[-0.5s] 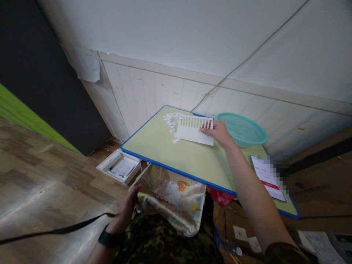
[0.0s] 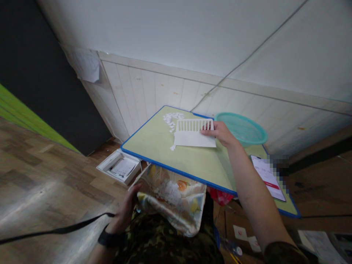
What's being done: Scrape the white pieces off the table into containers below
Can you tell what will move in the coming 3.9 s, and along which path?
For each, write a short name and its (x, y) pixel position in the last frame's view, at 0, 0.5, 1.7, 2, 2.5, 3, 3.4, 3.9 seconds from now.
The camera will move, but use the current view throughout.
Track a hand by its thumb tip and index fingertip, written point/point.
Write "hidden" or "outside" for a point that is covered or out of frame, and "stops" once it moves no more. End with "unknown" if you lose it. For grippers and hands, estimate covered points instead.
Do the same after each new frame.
white slotted plastic scraper: (195, 133) (195, 137) (197, 136) (195, 141) (193, 146) (194, 137) (190, 145) (188, 141)
right hand: (202, 133)/(202, 130) (203, 136)/(204, 134) (204, 136)/(205, 133) (204, 140)/(203, 138) (202, 144)/(200, 142) (202, 137)/(200, 134) (199, 143)/(196, 141) (198, 142)/(195, 139)

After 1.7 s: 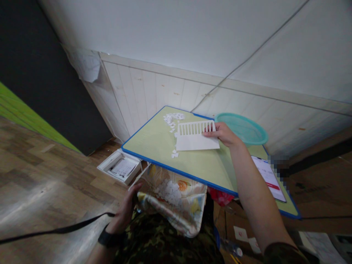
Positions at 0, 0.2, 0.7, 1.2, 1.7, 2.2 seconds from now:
white slotted plastic scraper: (197, 136) (195, 142) (193, 146) (194, 137) (190, 145) (189, 141)
right hand: (204, 136)/(205, 133) (204, 140)/(203, 138) (202, 144)/(200, 142) (202, 137)/(200, 134) (199, 143)/(197, 141) (198, 142)/(195, 139)

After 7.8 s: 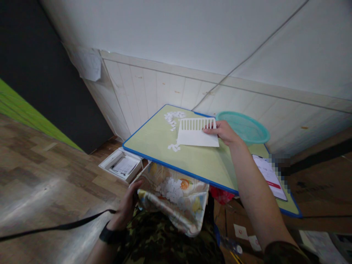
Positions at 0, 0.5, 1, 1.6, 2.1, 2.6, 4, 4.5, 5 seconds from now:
white slotted plastic scraper: (198, 132) (198, 136) (201, 133) (197, 138) (196, 141) (194, 134) (196, 137) (206, 132) (199, 141)
right hand: (205, 132)/(203, 129) (207, 136)/(205, 134) (207, 133)/(206, 130) (206, 138)/(203, 136) (205, 140)/(203, 138) (202, 136)/(201, 132) (205, 137)/(203, 134) (213, 134)/(210, 130) (209, 144)/(205, 140)

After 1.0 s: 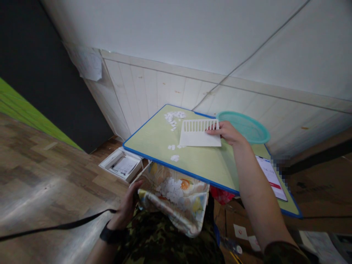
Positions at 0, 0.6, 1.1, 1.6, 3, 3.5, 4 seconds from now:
white slotted plastic scraper: (201, 133) (197, 138) (196, 141) (194, 134) (196, 137) (206, 132) (199, 141)
right hand: (208, 133)/(206, 130) (206, 138)/(204, 136) (205, 140)/(203, 138) (203, 136)/(201, 133) (205, 137)/(204, 134) (213, 134)/(210, 130) (209, 144)/(205, 140)

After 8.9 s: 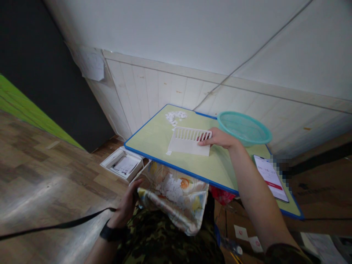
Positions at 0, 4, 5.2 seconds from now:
white slotted plastic scraper: (190, 141) (205, 153) (194, 157)
right hand: (201, 145)/(197, 142) (211, 154)/(212, 156) (175, 134)/(172, 134)

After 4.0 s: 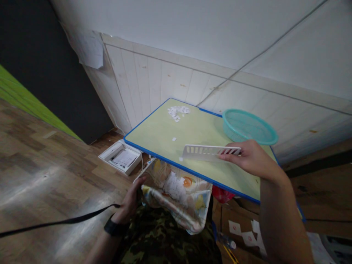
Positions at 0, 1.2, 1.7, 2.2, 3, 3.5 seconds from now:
white slotted plastic scraper: (211, 153) (198, 155) (192, 160) (200, 154) (202, 155) (197, 143)
patterned rectangular tray: (176, 193) (171, 192) stops
left hand: (146, 177)/(148, 180) (141, 175)/(146, 176) (138, 177)/(143, 176) (141, 176)/(146, 176) stops
right hand: (219, 154)/(219, 156) (179, 130)/(176, 130) (175, 138)/(174, 138) (184, 131)/(183, 133) (184, 133)/(187, 135) (193, 116)/(197, 127)

